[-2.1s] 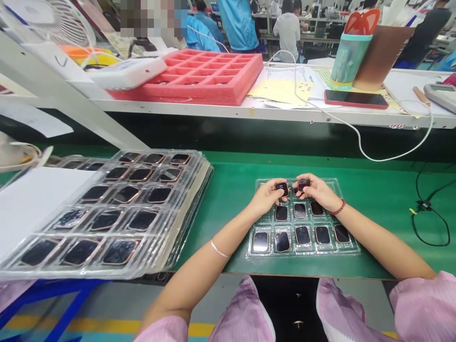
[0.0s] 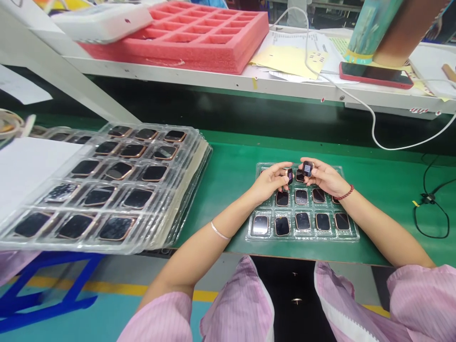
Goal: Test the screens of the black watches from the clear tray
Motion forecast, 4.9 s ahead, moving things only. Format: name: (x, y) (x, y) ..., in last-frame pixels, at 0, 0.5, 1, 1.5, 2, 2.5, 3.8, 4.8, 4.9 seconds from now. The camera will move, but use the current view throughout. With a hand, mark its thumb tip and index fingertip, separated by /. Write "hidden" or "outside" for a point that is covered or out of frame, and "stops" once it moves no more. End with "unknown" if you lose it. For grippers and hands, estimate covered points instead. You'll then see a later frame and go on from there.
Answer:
black square watch: (289, 176) (288, 176) (288, 176) (289, 176) (287, 177) (285, 173) (266, 173) stops
black square watch: (307, 168) (305, 170) (303, 173) (303, 172) (300, 175) (303, 172) (331, 181) (333, 174) (333, 174)
black square watch: (301, 196) (301, 196) (301, 196) (301, 196) (301, 196) (301, 196) (301, 196) (300, 190) (299, 184)
left hand: (291, 178)/(292, 166) (291, 179)/(291, 166) (291, 178)/(291, 166) (291, 179)/(292, 166) (291, 179)/(292, 167) (289, 178)/(290, 166) (278, 196)/(281, 191) (282, 198)/(279, 196) (287, 195)/(283, 193)
right hand: (309, 171)/(301, 160) (307, 173)/(300, 162) (306, 174)/(298, 164) (304, 176)/(296, 166) (303, 178)/(295, 167) (302, 176)/(295, 163) (321, 186)/(323, 176) (292, 195)/(298, 189) (289, 186)/(295, 180)

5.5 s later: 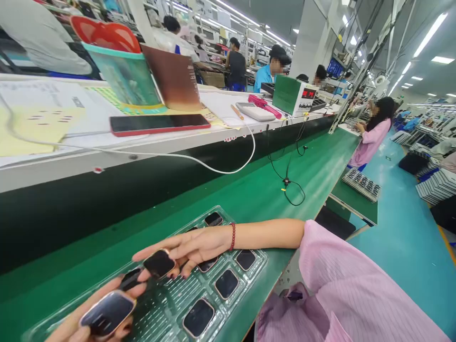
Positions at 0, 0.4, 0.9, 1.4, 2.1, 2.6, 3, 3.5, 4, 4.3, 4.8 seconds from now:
black square watch: (126, 322) (114, 312) (115, 318) (113, 318) (106, 330) (109, 328) (110, 325) (104, 325) (100, 334) (98, 334) (106, 334)
black square watch: (160, 263) (161, 272) (166, 270) (169, 265) (169, 272) (171, 273) (171, 272) (165, 273) (167, 276) (167, 277) (172, 275)
right hand: (158, 266)/(134, 264) (163, 275)/(143, 271) (168, 275)/(147, 270) (163, 263)/(154, 265) (161, 282)/(156, 278) (164, 279)/(157, 279) (164, 279)/(155, 281) (169, 290)/(149, 282) (172, 282)/(154, 282) (171, 284)/(152, 286) (163, 267)/(155, 281)

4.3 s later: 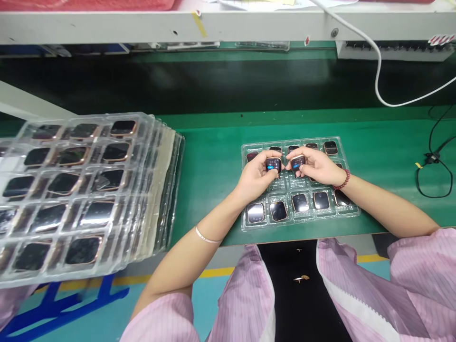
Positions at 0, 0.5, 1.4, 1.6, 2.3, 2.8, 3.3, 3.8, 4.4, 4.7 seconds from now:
left hand: (282, 170)/(281, 156) (275, 157)/(283, 160) (280, 167)/(284, 162) (280, 168)/(284, 162) (279, 167)/(285, 161) (279, 169)/(284, 162) (281, 172)/(282, 160) stops
right hand: (296, 169)/(288, 161) (298, 156)/(289, 160) (296, 164)/(288, 162) (296, 165)/(288, 161) (295, 165)/(288, 162) (296, 165)/(289, 162) (299, 169)/(287, 159) (299, 169)/(287, 159) (298, 173)/(287, 160) (299, 169)/(287, 159)

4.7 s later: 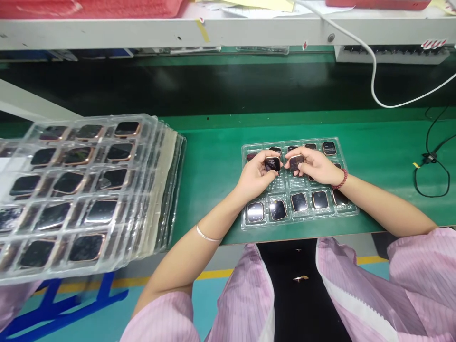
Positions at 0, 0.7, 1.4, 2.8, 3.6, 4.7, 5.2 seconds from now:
left hand: (278, 174)/(279, 157) (278, 173)/(280, 158) (274, 176)/(279, 152) (278, 173)/(281, 155) (282, 170)/(281, 160) (279, 162)/(284, 160) (279, 168)/(284, 156)

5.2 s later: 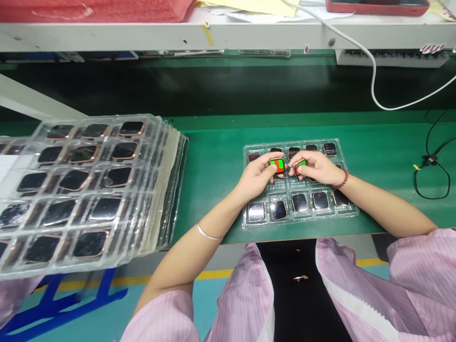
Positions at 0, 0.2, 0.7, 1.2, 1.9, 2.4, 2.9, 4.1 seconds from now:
left hand: (279, 167)/(285, 155) (279, 171)/(286, 155) (279, 172)/(284, 154) (280, 171)/(283, 156) (285, 167)/(284, 161) (285, 167)/(283, 165) (282, 171)/(282, 163) (279, 173)/(279, 154)

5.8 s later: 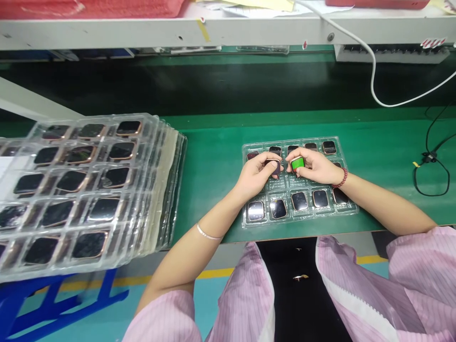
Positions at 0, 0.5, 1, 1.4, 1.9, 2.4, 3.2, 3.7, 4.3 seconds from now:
black square watch: (273, 167) (273, 160) (272, 163) (271, 161) (271, 161) (270, 150) (265, 148) (275, 160) (274, 162)
black square watch: (297, 163) (298, 163) (298, 163) (297, 163) (296, 163) (301, 148) (304, 144) (300, 156) (301, 160)
left hand: (283, 161)/(282, 161) (275, 172)/(279, 154) (281, 168)/(280, 156) (278, 171)/(279, 154) (278, 171)/(277, 152) (272, 154)/(276, 147) (262, 140)/(276, 149) (282, 171)/(281, 151) (281, 169)/(281, 153)
right hand: (296, 173)/(287, 163) (297, 174)/(287, 163) (296, 169)/(286, 160) (297, 169)/(285, 162) (296, 173)/(285, 156) (305, 151)/(291, 144) (308, 138)/(294, 148) (295, 167)/(291, 151) (294, 169)/(292, 159)

